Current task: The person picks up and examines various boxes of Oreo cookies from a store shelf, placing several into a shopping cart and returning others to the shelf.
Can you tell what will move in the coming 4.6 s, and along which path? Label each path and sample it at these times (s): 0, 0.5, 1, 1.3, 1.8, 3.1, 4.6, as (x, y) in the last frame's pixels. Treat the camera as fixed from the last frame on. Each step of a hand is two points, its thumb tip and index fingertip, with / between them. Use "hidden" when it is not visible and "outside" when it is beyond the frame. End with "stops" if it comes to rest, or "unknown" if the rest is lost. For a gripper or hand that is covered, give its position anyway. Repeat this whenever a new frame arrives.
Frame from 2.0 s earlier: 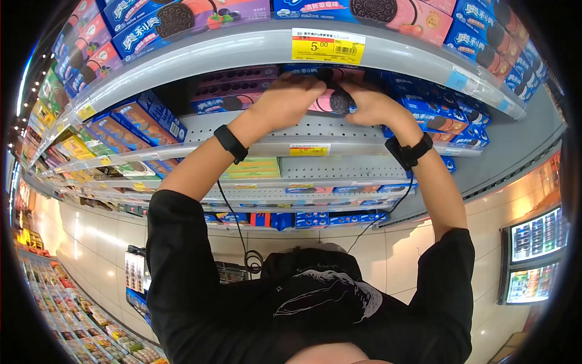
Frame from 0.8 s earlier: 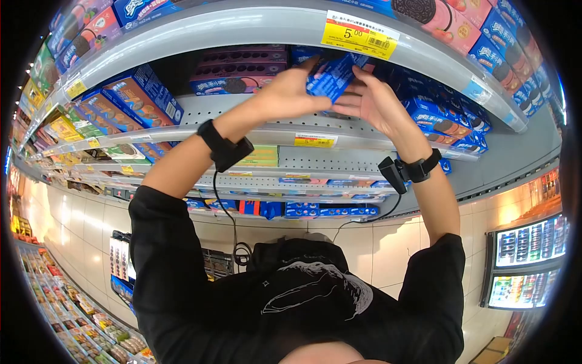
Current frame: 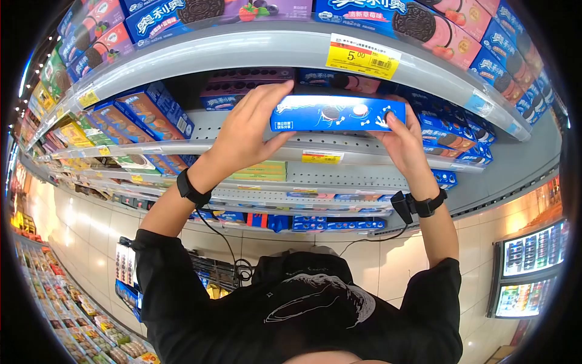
blue and pink strawberry Oreo box: (337, 114) (332, 128) (328, 104) (328, 100) (325, 88) (318, 90) (325, 88)
left hand: (289, 133)/(297, 93) (287, 130)/(299, 108) (306, 115)/(314, 81) (303, 116)/(305, 76) (298, 119)/(298, 96) (295, 120)/(298, 101) (294, 93)/(300, 77)
right hand: (390, 112)/(385, 97) (364, 148)/(365, 115) (354, 116)/(344, 82) (353, 115)/(345, 77) (345, 87)/(333, 61) (329, 101)/(327, 75) (350, 94)/(347, 67)

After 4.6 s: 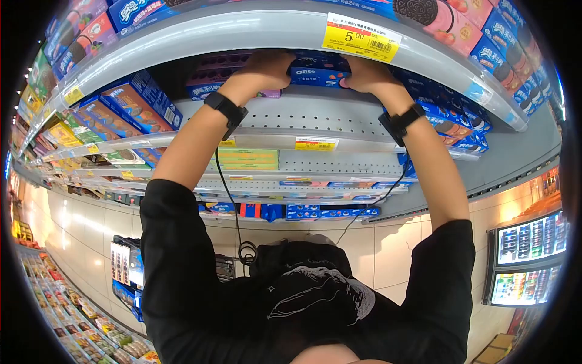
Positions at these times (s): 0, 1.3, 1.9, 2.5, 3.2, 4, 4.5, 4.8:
blue and pink strawberry Oreo box: (318, 73) (331, 94) (339, 98) (329, 107) (318, 161) (314, 195) (400, 240) (441, 221)
left hand: (286, 79)/(292, 62) (249, 90)/(263, 63) (290, 103)/(302, 67) (295, 123)/(312, 89) (268, 180)/(273, 169) (284, 207)/(264, 170) (399, 220)/(394, 186) (416, 262)/(415, 232)
right hand: (344, 79)/(341, 52) (349, 96)/(338, 77) (343, 75)/(336, 63) (359, 123)/(346, 92) (352, 169)/(347, 136) (339, 213)/(342, 183) (402, 253)/(398, 229) (438, 229)/(432, 215)

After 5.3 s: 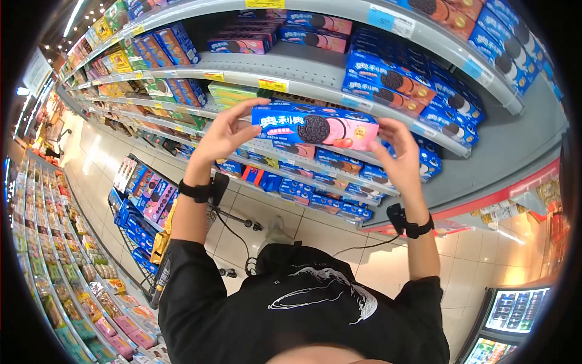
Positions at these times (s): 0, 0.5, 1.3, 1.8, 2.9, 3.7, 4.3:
blue and pink strawberry Oreo box: (315, 127) (271, 48) (285, 32) (286, 32) hidden hidden hidden
left hand: (257, 130)/(266, 103) (240, 52)/(245, 32) (242, 49)/(253, 34) (243, 48)/(253, 33) (139, 291)/(133, 285) (142, 251)/(139, 251) (137, 257)/(131, 252)
right hand: (370, 146)/(378, 122) (280, 61)/(290, 47) (304, 32)/(304, 28) (305, 39)/(300, 22) (160, 229)/(149, 220) (133, 235)/(135, 220) (135, 242)/(127, 217)

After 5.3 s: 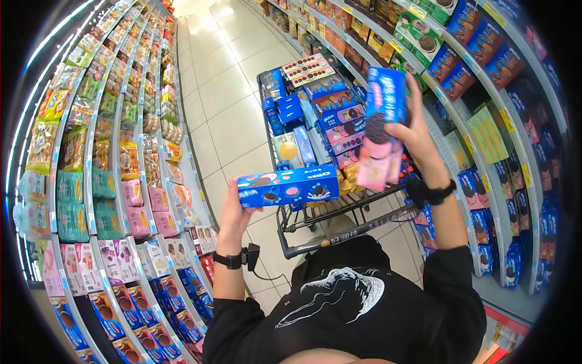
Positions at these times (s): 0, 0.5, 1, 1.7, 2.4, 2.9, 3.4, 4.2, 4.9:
blue and pink strawberry Oreo box: (287, 186) (373, 236) (525, 217) (547, 172) (548, 166) (546, 172) (544, 179) (548, 167) (548, 169)
pair of strawberry Oreo boxes: (383, 127) (464, 208) (508, 260) (517, 247) (516, 238) (515, 235) (519, 231) (549, 202) (551, 171)
left hand: (232, 177)/(250, 176) (338, 260)/(325, 231) (513, 217)/(520, 197) (536, 161)/(544, 157) (539, 153)/(549, 144) (535, 160)/(544, 155) (537, 162)/(546, 163) (555, 166)/(553, 158) (552, 158)/(547, 153)
right hand: (386, 126)/(406, 77) (474, 213)/(488, 170) (517, 264)/(527, 243) (526, 248)/(531, 244) (525, 239)/(530, 236) (524, 237)/(529, 234) (527, 232)/(532, 229) unknown

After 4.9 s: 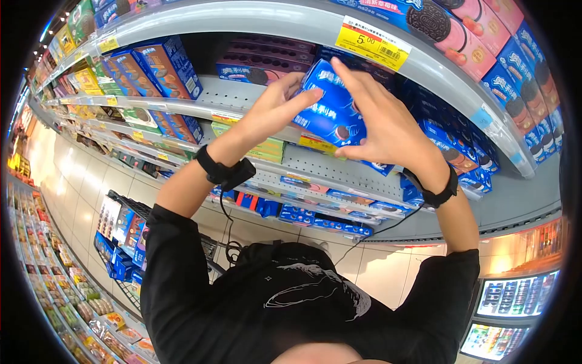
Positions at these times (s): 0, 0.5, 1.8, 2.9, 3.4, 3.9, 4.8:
pair of strawberry Oreo boxes: (338, 114) (337, 126) (341, 126) (359, 72) stops
left hand: (322, 93)/(319, 87) (302, 145)/(298, 94) (291, 154)/(281, 89) (334, 71)/(332, 49) (340, 71)/(337, 42) (336, 99)/(328, 54) outside
right hand: (346, 147)/(336, 62) (363, 156)/(365, 103) (398, 127)/(379, 127) (383, 57)/(388, 51) (379, 80)/(384, 57) (359, 93)/(353, 62) (214, 287)/(197, 283)

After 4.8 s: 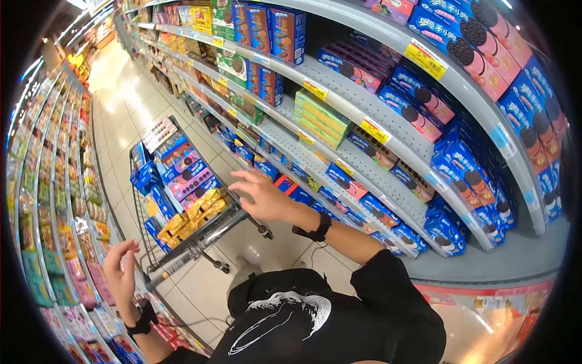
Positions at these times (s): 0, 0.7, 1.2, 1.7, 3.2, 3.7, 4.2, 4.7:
blue and pink strawberry Oreo box: (157, 235) (157, 235) (157, 235) (125, 211) (109, 236) (149, 260) (273, 197) (400, 123)
blue and purple Oreo box: (181, 165) (181, 165) (181, 165) (181, 165) (148, 157) (202, 220) (346, 238) (377, 234)
left hand: (130, 252)/(131, 243) (115, 206)/(115, 200) (154, 233)/(154, 217) (123, 221)/(115, 208) (92, 252)/(88, 241) (138, 279)/(124, 258) (239, 221)/(222, 181) (366, 129)/(365, 91)
right hand: (243, 200)/(231, 188) (152, 142)/(148, 140) (158, 194)/(157, 195) (161, 170)/(157, 166) (165, 155)/(162, 162) (210, 248)/(217, 226) (343, 262)/(350, 247) (374, 256)/(378, 244)

